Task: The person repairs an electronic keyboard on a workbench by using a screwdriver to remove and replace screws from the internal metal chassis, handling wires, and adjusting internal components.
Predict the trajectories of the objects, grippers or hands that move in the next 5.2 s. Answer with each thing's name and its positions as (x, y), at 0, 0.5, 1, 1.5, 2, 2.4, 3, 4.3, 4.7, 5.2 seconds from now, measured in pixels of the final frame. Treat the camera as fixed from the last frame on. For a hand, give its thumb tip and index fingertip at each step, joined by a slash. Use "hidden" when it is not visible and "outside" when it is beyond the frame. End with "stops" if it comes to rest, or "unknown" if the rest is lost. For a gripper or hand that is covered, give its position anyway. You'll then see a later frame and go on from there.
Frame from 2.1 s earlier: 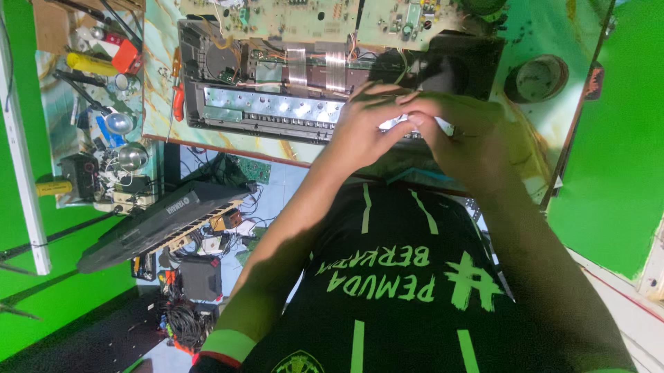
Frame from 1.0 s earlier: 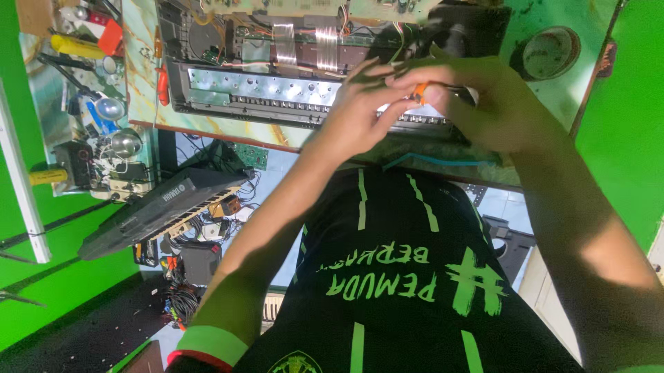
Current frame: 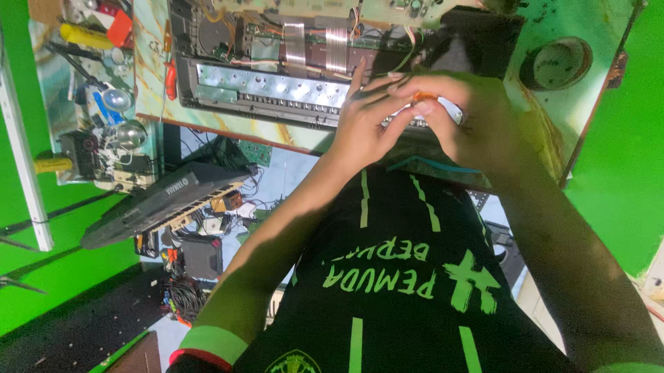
orange and black screwdriver: (420, 98) (417, 77) (495, 127) (467, 122) (485, 160) stops
red-handled needle-nose pliers: (171, 75) (171, 75) (171, 75) (171, 75) (171, 75) (171, 75) (192, 99) (406, 180) (474, 193) (475, 175)
left hand: (417, 107)/(422, 95) (424, 94)/(417, 73) (394, 138)/(400, 125) (380, 127)/(383, 115) (265, 181)/(267, 188) (239, 185)/(244, 189) (213, 110)/(203, 98) (378, 190)/(382, 162) (446, 185)/(454, 173) (446, 185)/(451, 169)
right hand: (413, 101)/(406, 82) (422, 89)/(404, 57) (571, 112)/(554, 108) (498, 129)/(510, 117) (351, 163)/(351, 170) (301, 145)/(298, 147) (217, 137)/(218, 128) (406, 193)/(413, 174) (451, 193)/(475, 179) (465, 179)/(474, 163)

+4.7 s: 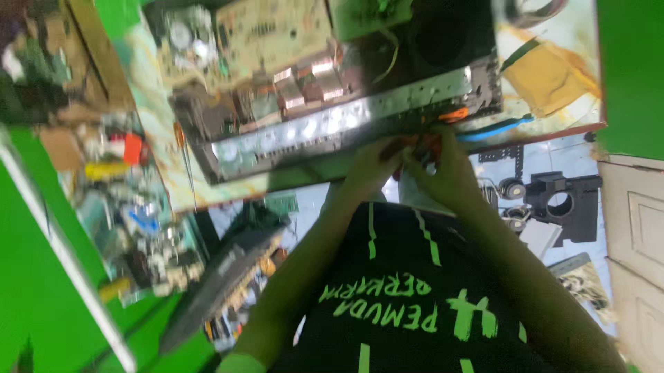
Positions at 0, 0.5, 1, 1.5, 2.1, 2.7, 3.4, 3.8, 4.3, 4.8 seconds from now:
red-handled needle-nose pliers: (416, 148) (417, 133) (418, 131) (419, 132) (423, 131) (424, 129) (427, 130) (426, 131) (423, 131) (416, 129)
left hand: (406, 155)/(410, 140) (409, 155)/(409, 138) (413, 154)/(413, 136) (413, 157)/(414, 138) (413, 147)/(415, 136) (412, 148)/(414, 137) (413, 146)/(418, 137) (413, 151)/(415, 134) (422, 146)/(416, 134) (412, 147)/(406, 134)
right hand: (410, 159)/(428, 136) (426, 141)/(428, 123) (424, 139)/(419, 121) (424, 140)/(423, 120) (405, 173)/(424, 120) (421, 145)/(429, 115) (422, 148)/(433, 113) (416, 154)/(429, 136) (421, 155)/(427, 115) (411, 160)/(420, 113)

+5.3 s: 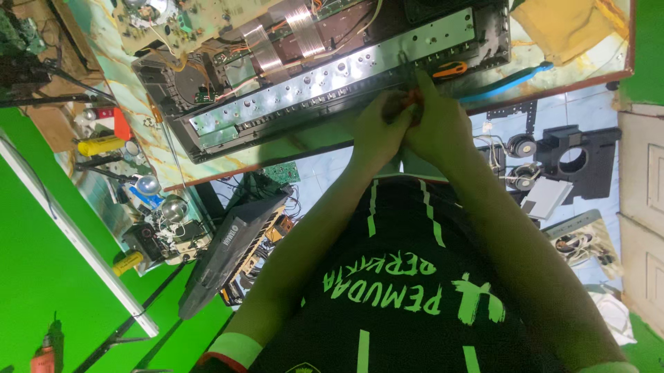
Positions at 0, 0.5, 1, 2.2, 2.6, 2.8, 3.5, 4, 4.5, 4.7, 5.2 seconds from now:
right hand: (410, 116)/(419, 67) (409, 111)/(424, 62) (412, 114)/(423, 59) (413, 113)/(428, 63) (412, 118)/(430, 66) (412, 118)/(429, 61) (409, 118)/(428, 64) (411, 117)/(430, 63) (411, 124)/(430, 68) (411, 124)/(428, 70) (419, 119)/(434, 66)

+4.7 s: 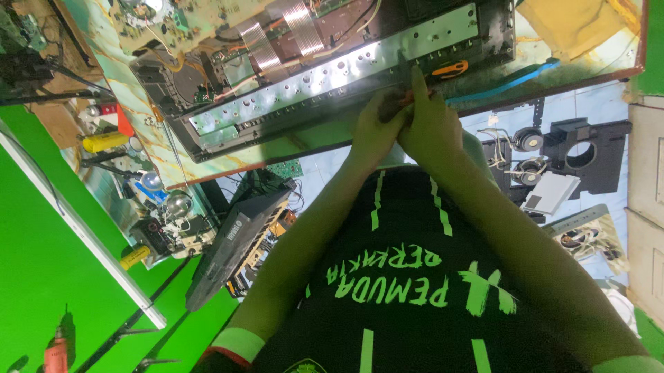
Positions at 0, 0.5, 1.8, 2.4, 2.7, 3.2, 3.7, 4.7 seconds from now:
red-handled needle-nose pliers: (408, 90) (412, 91) (423, 71) (430, 58) (437, 56) (437, 56) (435, 57) (439, 53)
left hand: (407, 110)/(403, 93) (415, 113)/(408, 96) (436, 82)/(442, 73) (441, 74)/(444, 64) (439, 69)/(437, 60) (436, 72)/(437, 59) (439, 68)/(438, 67) (439, 68)/(443, 61)
right hand: (404, 122)/(421, 69) (411, 118)/(425, 65) (423, 92)/(423, 50) (436, 91)/(428, 37) (436, 92)/(438, 57) (440, 89)/(435, 50) (449, 90)/(438, 41) (446, 81)/(437, 40)

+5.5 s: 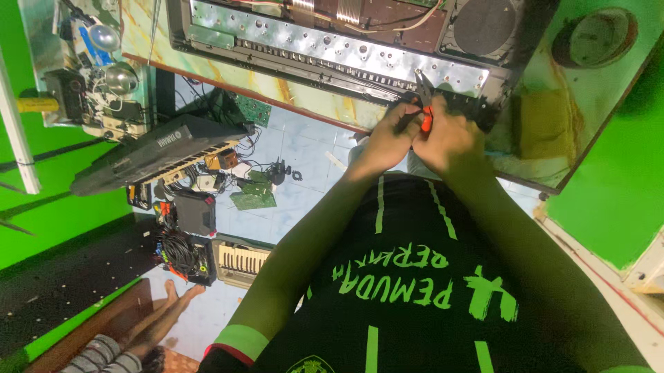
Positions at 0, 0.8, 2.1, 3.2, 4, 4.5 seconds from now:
red-handled needle-nose pliers: (426, 108) (426, 102) (436, 110) (443, 110) (469, 127) (433, 139)
left hand: (420, 116)/(419, 111) (417, 117)/(420, 112) (425, 119)/(428, 116) (433, 119)/(435, 114) (449, 134)/(441, 132) (401, 130)/(396, 118)
right hand: (420, 130)/(436, 105) (418, 129)/(435, 90) (424, 124)/(444, 111) (433, 123)/(450, 111) (468, 152)/(473, 112) (427, 160)/(441, 127)

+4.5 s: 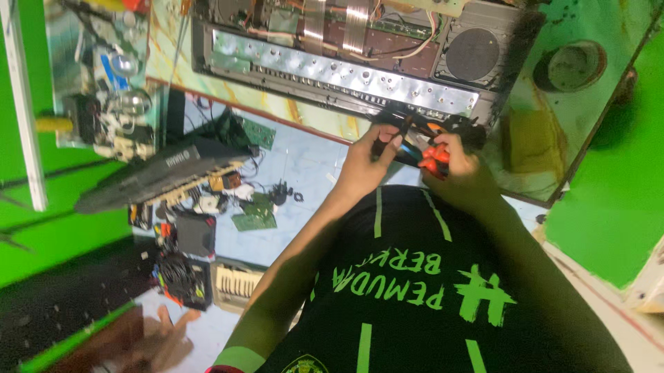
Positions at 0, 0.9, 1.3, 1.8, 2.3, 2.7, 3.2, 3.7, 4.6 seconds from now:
red-handled needle-nose pliers: (431, 152) (405, 155) (423, 141) (421, 142) (416, 140) (390, 134) (317, 137) (337, 137) (392, 128)
left hand: (397, 143)/(393, 132) (380, 130)/(386, 114) (395, 123)/(397, 85) (388, 132)/(386, 99) (388, 134)/(392, 113) (377, 142)/(384, 127) (315, 141)/(323, 134) (327, 137)/(331, 132) (391, 126)/(382, 130)
right hand: (426, 173)/(438, 140) (391, 172)/(413, 150) (410, 159)/(429, 140) (409, 158)/(430, 135) (404, 158)/(426, 134) (381, 160)/(406, 125) (332, 157)/(331, 134) (365, 165)/(378, 138) (458, 132)/(463, 110)

